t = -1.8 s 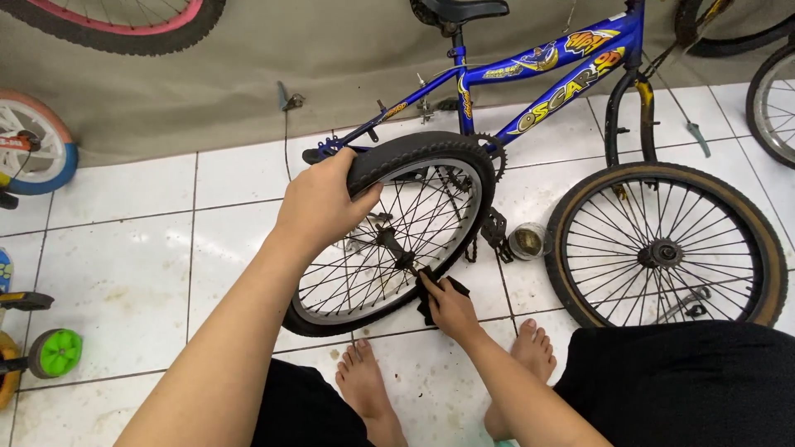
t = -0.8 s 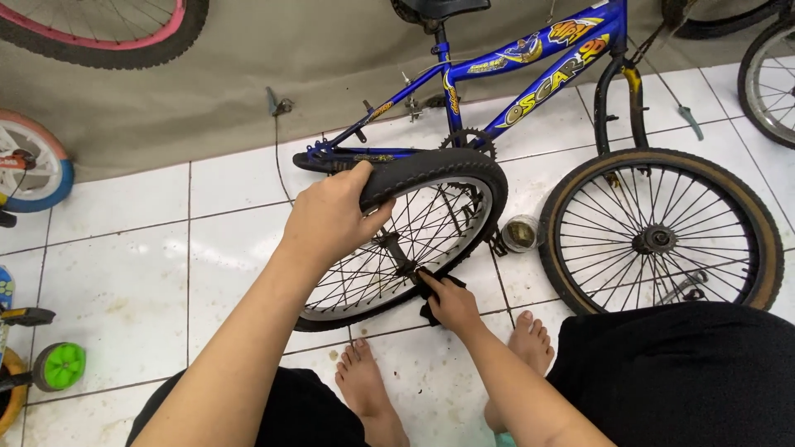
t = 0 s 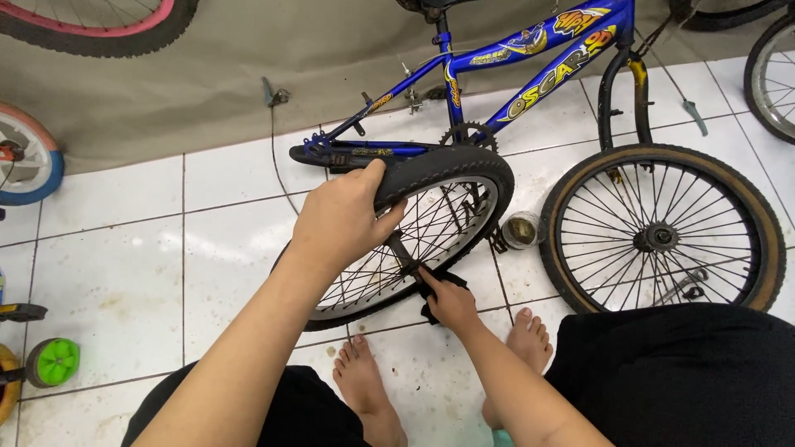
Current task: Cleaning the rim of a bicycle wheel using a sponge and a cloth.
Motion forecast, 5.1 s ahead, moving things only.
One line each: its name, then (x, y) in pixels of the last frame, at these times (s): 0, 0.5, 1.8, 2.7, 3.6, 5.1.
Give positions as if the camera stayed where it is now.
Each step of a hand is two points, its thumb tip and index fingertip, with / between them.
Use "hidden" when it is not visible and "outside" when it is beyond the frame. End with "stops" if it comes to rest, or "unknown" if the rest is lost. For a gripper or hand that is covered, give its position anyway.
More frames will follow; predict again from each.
right hand: (434, 297)/(421, 271) (439, 308)/(424, 280) (432, 292)/(426, 269) (451, 301)/(439, 270) (443, 281)/(437, 254) (447, 312)/(436, 282)

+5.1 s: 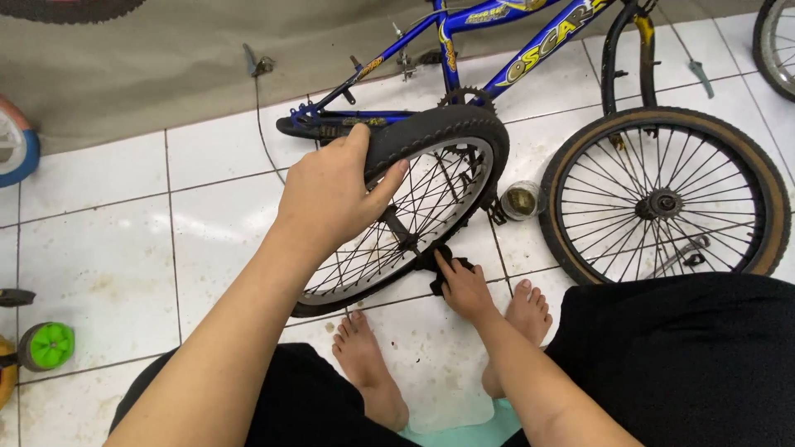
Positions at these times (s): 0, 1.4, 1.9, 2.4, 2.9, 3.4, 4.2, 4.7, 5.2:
bicycle wheel with black tire and silver rim: (391, 212) (396, 211) (397, 210) (397, 206) (390, 205) (386, 199) (386, 205) (375, 189) (385, 189)
black cleaning cloth: (447, 271) (433, 277) (422, 275) (425, 274) (427, 284) (391, 277) (397, 289) stops
left hand: (398, 160)/(363, 157) (403, 160)/(370, 161) (408, 160)/(373, 158) (412, 160)/(376, 157) (408, 157)/(370, 155) (422, 166)/(387, 154) (386, 148)/(354, 141) (371, 133)/(340, 132) (377, 147)/(364, 159)
right hand: (445, 283)/(433, 253) (428, 293)/(413, 267) (417, 283)/(403, 256) (421, 281)/(406, 254) (416, 301)/(399, 273) (384, 284)/(381, 252) (407, 306)/(391, 272) (401, 303)/(384, 269) (397, 295)/(380, 262)

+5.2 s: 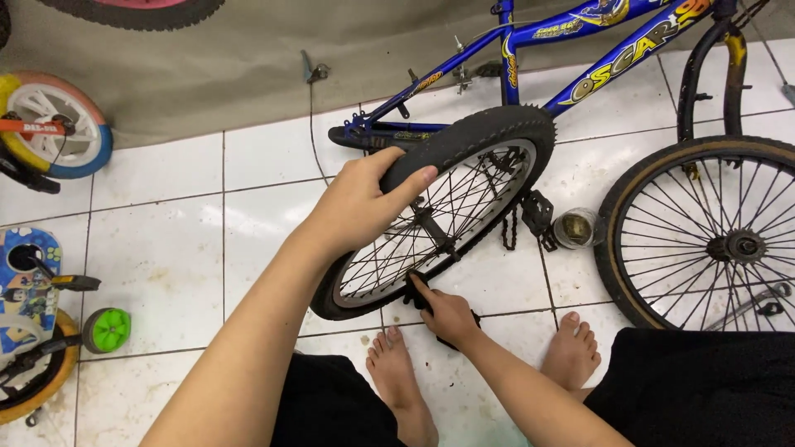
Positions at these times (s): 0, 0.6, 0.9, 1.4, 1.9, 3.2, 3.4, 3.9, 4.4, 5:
black cleaning cloth: (425, 300) (421, 299) (419, 295) (419, 319) (419, 324) (407, 323) (419, 332) (393, 322) (393, 299) (391, 300)
left hand: (427, 172)/(412, 181) (433, 169)/(415, 181) (431, 169)/(415, 177) (432, 173)/(415, 180) (425, 174)/(410, 186) (418, 167)/(404, 182) (409, 155)/(396, 175) (414, 155)/(403, 172) (434, 164)/(416, 179) (411, 159)/(395, 177)
right hand: (427, 312)/(413, 276) (423, 310)/(413, 276) (420, 311)/(412, 272) (403, 329)/(398, 284) (405, 331)/(399, 288) (406, 327)/(396, 292) (428, 325)/(414, 302) (392, 319)/(393, 291) (389, 321)/(385, 295) (394, 309)/(388, 298)

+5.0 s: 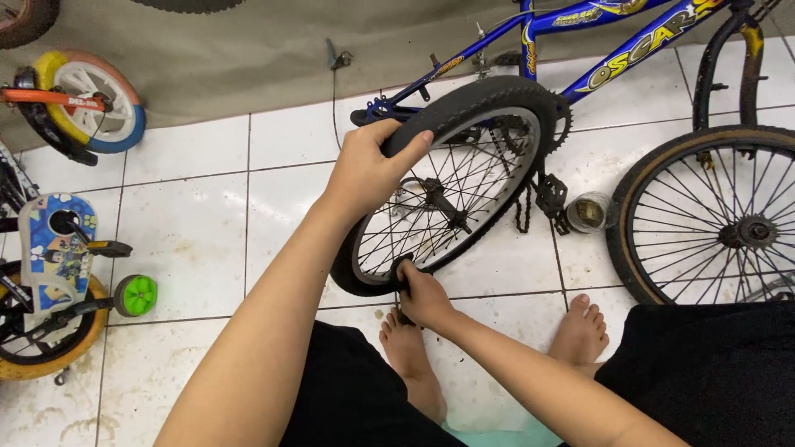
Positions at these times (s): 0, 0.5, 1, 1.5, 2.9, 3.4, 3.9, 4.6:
bicycle wheel with black tire and silver rim: (441, 186) (432, 184) (433, 186) (433, 186) (448, 190) (451, 190) (456, 189) (458, 192)
black cleaning cloth: (404, 283) (398, 282) (421, 294) (440, 270) (442, 263) (456, 269) (458, 261) (465, 256)
left hand: (428, 136)/(412, 155) (414, 126)/(400, 149) (412, 133)/(401, 152) (426, 147)/(402, 147) (431, 178)/(425, 161) (431, 175)/(427, 157) (432, 178)/(433, 161) (433, 178)/(434, 163)
right hand: (406, 291)/(401, 281) (394, 302)/(396, 295) (437, 287)/(436, 283) (437, 286)/(438, 280) (435, 282)/(441, 279) (473, 241)/(475, 258) (455, 276)/(464, 276) (454, 277)/(458, 274)

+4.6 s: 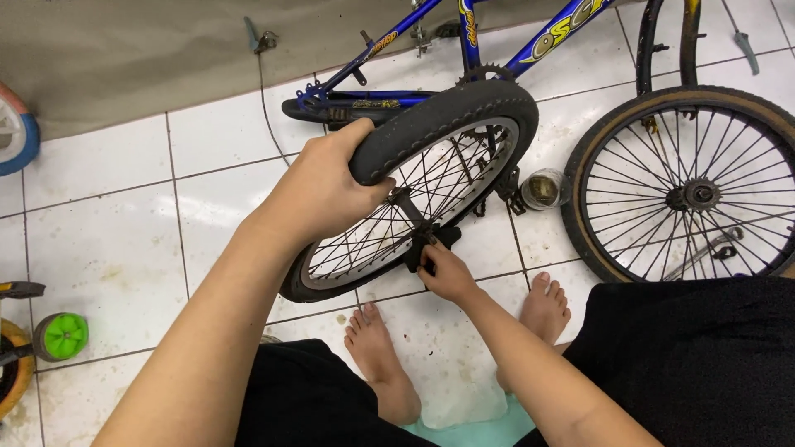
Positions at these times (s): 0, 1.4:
black cleaning cloth: (429, 247) (440, 233)
right hand: (419, 269)/(424, 266) (431, 247)/(434, 248)

